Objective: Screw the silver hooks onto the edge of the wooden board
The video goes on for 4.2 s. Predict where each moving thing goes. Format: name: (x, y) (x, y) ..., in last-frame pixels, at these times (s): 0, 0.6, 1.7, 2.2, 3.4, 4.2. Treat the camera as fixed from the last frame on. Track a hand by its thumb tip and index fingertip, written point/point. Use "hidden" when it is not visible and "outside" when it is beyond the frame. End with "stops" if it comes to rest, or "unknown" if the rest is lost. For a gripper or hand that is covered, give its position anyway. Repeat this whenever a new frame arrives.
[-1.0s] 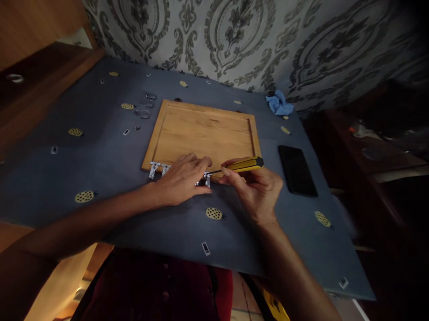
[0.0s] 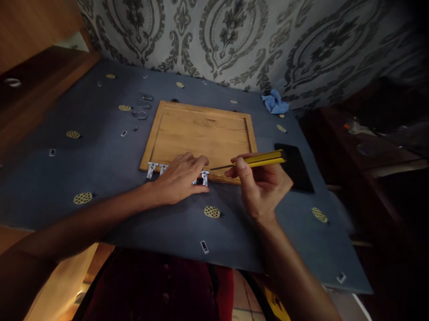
yellow and black screwdriver: (251, 160) (236, 164) (231, 164) (254, 165) (231, 161) (244, 161)
right hand: (235, 160)/(235, 160) (220, 164)/(223, 164) (213, 159)/(226, 173) (229, 158)/(236, 171) (216, 162)/(220, 167) (229, 159)/(229, 162)

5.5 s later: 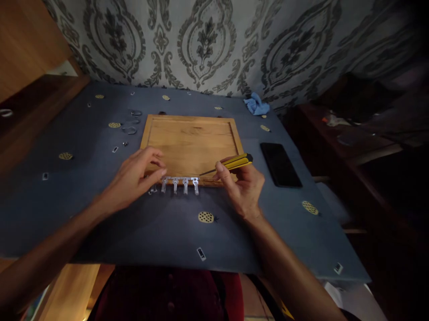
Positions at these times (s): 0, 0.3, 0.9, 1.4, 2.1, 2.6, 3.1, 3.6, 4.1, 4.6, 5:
yellow and black screwdriver: (229, 165) (253, 161) (308, 154) (302, 154) (259, 156) (232, 161) (222, 166) stops
left hand: (167, 170)/(166, 159) (194, 195)/(192, 172) (199, 195)/(200, 170) (198, 193)/(201, 170) (198, 192)/(202, 173) (198, 192)/(200, 172) (198, 194)/(198, 173) (178, 181)/(179, 169) (114, 145)/(125, 141) (118, 148)/(122, 149) (116, 150)/(116, 152)
right hand: (216, 164)/(218, 167) (235, 159)/(233, 164) (284, 144)/(270, 159) (277, 145)/(268, 163) (243, 154)/(242, 162) (222, 160)/(224, 171) (212, 166)/(212, 173) (207, 170)/(212, 184) (206, 169)/(212, 183) (209, 167)/(211, 180) (208, 168)/(210, 177)

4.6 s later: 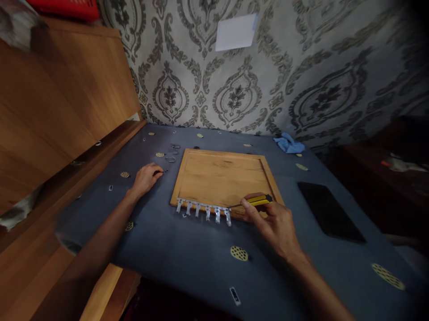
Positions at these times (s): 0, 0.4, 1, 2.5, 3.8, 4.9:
yellow and black screwdriver: (253, 202) (253, 202) (254, 202) (260, 201) (261, 202) (267, 201)
left hand: (161, 173)/(164, 174) (160, 174)/(159, 176) (202, 192)/(197, 192) (237, 213)/(235, 213) (230, 229)/(231, 200) (229, 227)/(227, 199)
right hand: (244, 200)/(245, 213) (243, 201)/(244, 210) (244, 201)/(244, 207) (252, 199)/(259, 212) (254, 200)/(254, 211) (252, 199)/(253, 204)

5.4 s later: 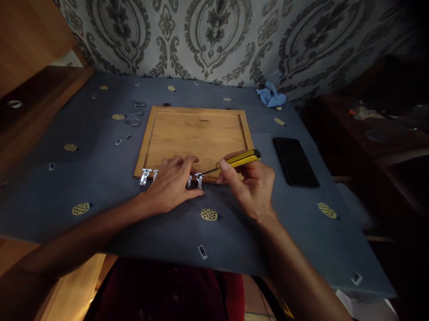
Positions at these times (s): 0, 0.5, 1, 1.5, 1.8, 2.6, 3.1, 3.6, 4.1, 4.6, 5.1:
yellow and black screwdriver: (234, 162) (232, 162) (232, 166) (226, 158) (216, 152) (230, 165) (240, 159) (233, 161) (231, 167) (240, 166) (239, 165)
right hand: (219, 161)/(221, 170) (215, 164)/(217, 170) (208, 169)/(216, 167) (208, 161)/(215, 158) (205, 158)/(204, 146) (212, 167)/(227, 168) (230, 154)/(240, 165) (219, 162)/(225, 153) (219, 172)/(228, 160) (228, 163)/(242, 166) (225, 162)/(238, 167)

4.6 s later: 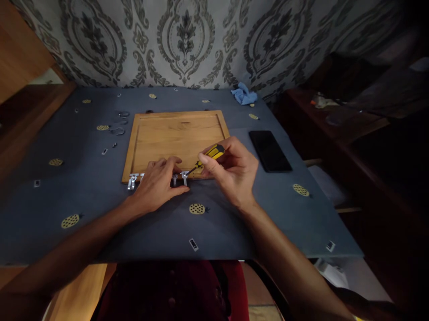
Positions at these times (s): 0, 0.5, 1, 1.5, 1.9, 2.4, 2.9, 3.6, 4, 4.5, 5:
yellow and black screwdriver: (208, 158) (208, 157) (201, 158) (186, 149) (207, 150) (205, 150) (200, 152) (219, 147) (210, 151) (208, 153) (206, 156)
right hand: (196, 156)/(212, 158) (195, 155)/(210, 159) (191, 162)/(194, 155) (177, 157)/(181, 155) (196, 147)/(209, 152) (192, 148)/(207, 156) (189, 152)/(198, 152) (208, 143)/(221, 153) (200, 149)/(215, 159) (196, 154)/(210, 161) (192, 162)/(205, 159)

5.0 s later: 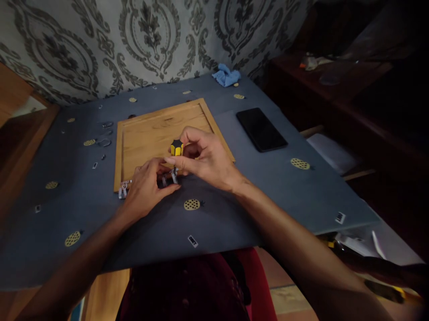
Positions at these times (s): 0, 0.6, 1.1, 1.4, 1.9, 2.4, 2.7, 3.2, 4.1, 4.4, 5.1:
right hand: (161, 161)/(179, 155) (160, 159)/(179, 164) (159, 164)/(182, 167) (165, 149)/(188, 156) (161, 154)/(184, 159) (162, 159)/(174, 163) (163, 157)/(183, 162) (165, 150)/(188, 156) (165, 162)/(167, 158) (160, 161)/(180, 162) (166, 151)/(185, 156)

